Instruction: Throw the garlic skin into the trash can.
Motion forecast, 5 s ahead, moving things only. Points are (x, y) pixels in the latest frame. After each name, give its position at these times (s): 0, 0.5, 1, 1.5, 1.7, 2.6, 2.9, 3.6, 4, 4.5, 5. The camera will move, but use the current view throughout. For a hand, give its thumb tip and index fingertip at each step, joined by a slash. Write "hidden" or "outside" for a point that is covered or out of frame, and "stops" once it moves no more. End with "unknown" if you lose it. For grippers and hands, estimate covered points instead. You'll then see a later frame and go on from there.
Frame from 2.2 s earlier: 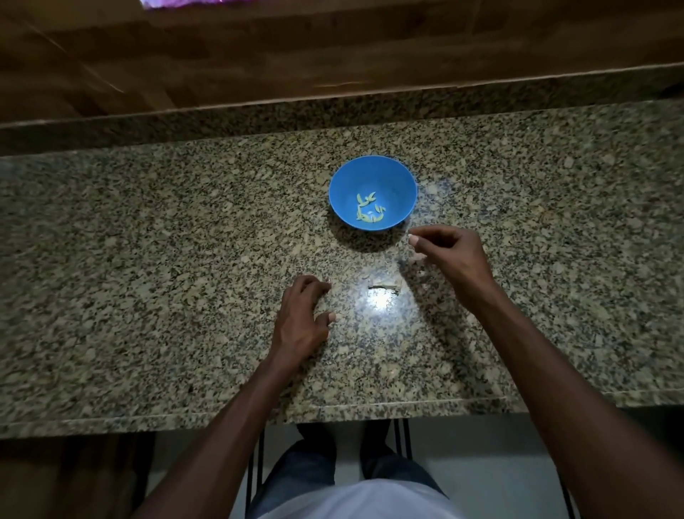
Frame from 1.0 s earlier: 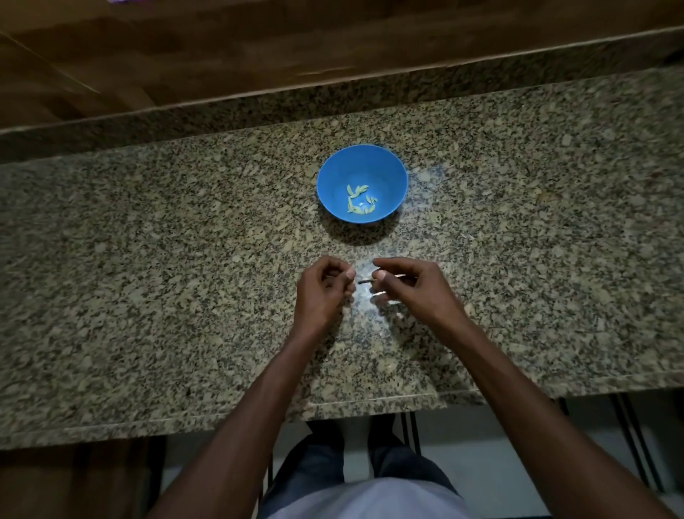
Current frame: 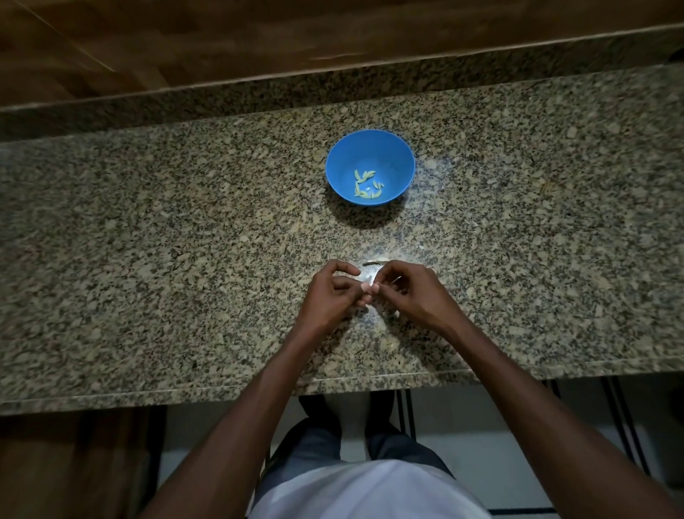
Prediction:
small garlic clove: (371, 286) (385, 280) (387, 284) (378, 277) (373, 281) (372, 283) (379, 274) (378, 269) (378, 274) (378, 279) (375, 273)
left hand: (365, 285)/(355, 274) (350, 289)/(345, 269) (350, 289)/(345, 269) (373, 282)/(372, 272) (365, 280)/(369, 275) (370, 283)/(370, 287) (375, 275)/(371, 274) (372, 269)/(378, 278) (375, 275)/(372, 275) (377, 279)/(373, 281) (375, 273)/(373, 274)
right hand: (373, 286)/(377, 286) (390, 282)/(390, 289) (391, 287)/(391, 285) (383, 274)/(379, 279) (378, 280)/(378, 280) (378, 282)/(376, 280) (384, 275)/(382, 274) (385, 269)/(382, 268) (385, 273)/(382, 273) (385, 276)/(381, 274) (378, 280)/(375, 271)

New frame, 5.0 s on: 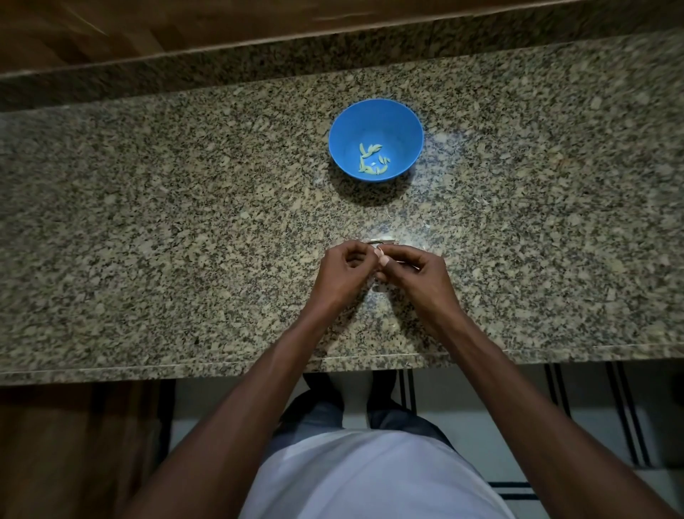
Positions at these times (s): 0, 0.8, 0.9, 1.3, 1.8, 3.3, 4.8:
long dry garlic skin and stalk: (381, 241) (381, 241) (381, 241) (381, 241) (381, 241) hidden (386, 227)
left hand: (378, 252)/(376, 254) (378, 255)/(384, 256) (377, 257)/(383, 256) (373, 268)/(376, 253) (368, 250)/(365, 248) (370, 245)/(346, 233) (314, 262)/(310, 253)
right hand: (381, 259)/(378, 250) (391, 255)/(389, 253) (391, 253)/(389, 252) (383, 255)/(377, 254) (386, 248)/(383, 247) (380, 249)/(377, 247) (395, 232)/(395, 234)

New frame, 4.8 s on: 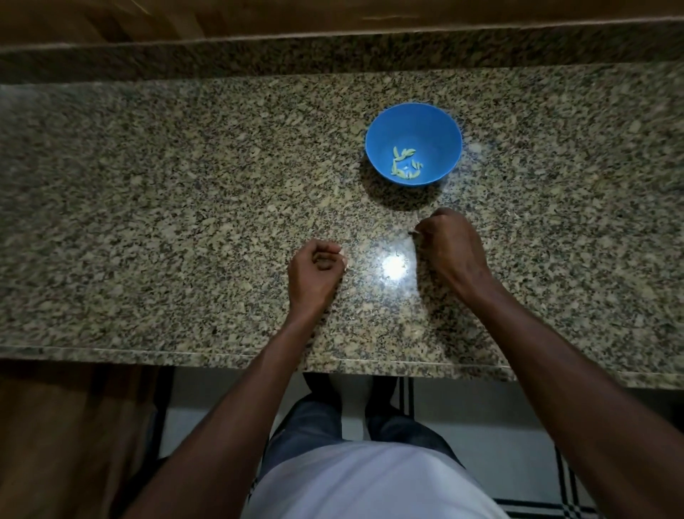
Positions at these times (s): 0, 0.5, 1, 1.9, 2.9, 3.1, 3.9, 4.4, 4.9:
long dry garlic skin and stalk: (415, 232) (400, 241) (378, 241) (405, 263) (420, 263) (425, 258) (417, 256) (424, 257) (408, 258)
left hand: (340, 261)/(338, 252) (324, 254)/(327, 246) (339, 227)/(345, 223) (369, 299)/(362, 264) (379, 299)/(386, 293) (376, 277)/(384, 277) (374, 314)/(389, 302) (375, 278)/(381, 276) (351, 314)/(376, 298)
right hand: (425, 239)/(424, 241) (414, 245)/(408, 246) (379, 244)/(379, 239) (418, 268)/(413, 282) (416, 262)/(414, 258) (425, 257)/(423, 253) (418, 255)/(415, 251) (424, 256)/(420, 253) (408, 256)/(405, 254)

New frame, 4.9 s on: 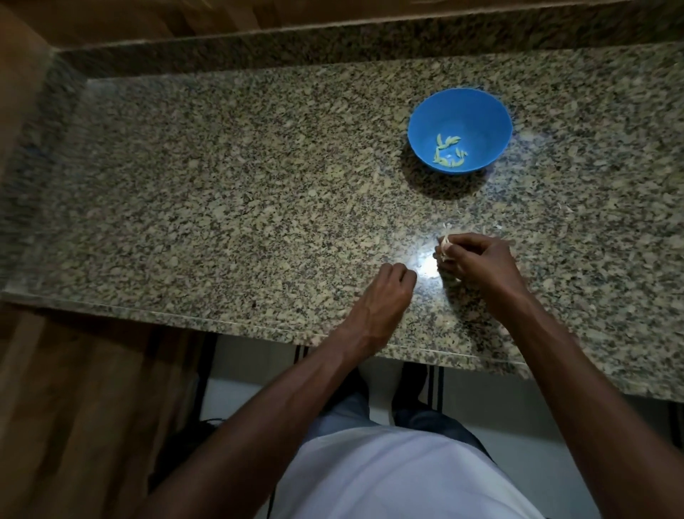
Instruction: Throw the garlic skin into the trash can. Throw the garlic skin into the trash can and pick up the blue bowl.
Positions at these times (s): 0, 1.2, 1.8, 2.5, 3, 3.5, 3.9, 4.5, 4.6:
long dry garlic skin and stalk: (445, 246) (179, 340) (82, 496) (136, 495) hidden hidden hidden hidden hidden
small garlic skin scraps: hidden (164, 368) outside outside hidden hidden hidden hidden hidden
left hand: (383, 299)/(409, 285) (164, 369)/(158, 362) outside outside unknown
right hand: (445, 245)/(442, 242) (180, 345)/(178, 345) (88, 499)/(85, 504) (135, 510)/(149, 493) (177, 479)/(169, 481) (186, 455)/(179, 463) (181, 462)/(187, 459) (91, 430)/(94, 414) (83, 408)/(89, 392)

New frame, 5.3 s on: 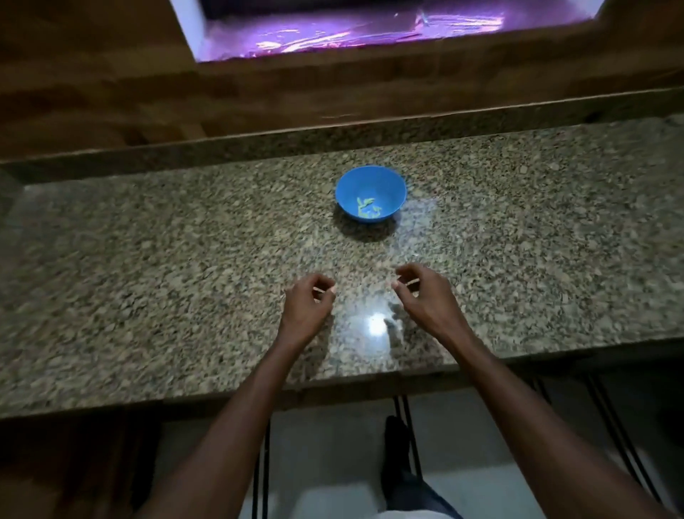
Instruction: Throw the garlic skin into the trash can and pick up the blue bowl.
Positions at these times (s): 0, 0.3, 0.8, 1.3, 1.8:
small garlic clove: hidden hidden (407, 249) (388, 187) hidden
left hand: (332, 291)/(334, 289) (354, 286)/(348, 274) (351, 271)/(347, 263) (349, 266)/(347, 260) (338, 213)/(338, 208)
right hand: (397, 280)/(398, 272) (420, 263)/(423, 256) (412, 249)/(408, 250) (393, 187)/(390, 184) (395, 204)/(394, 196)

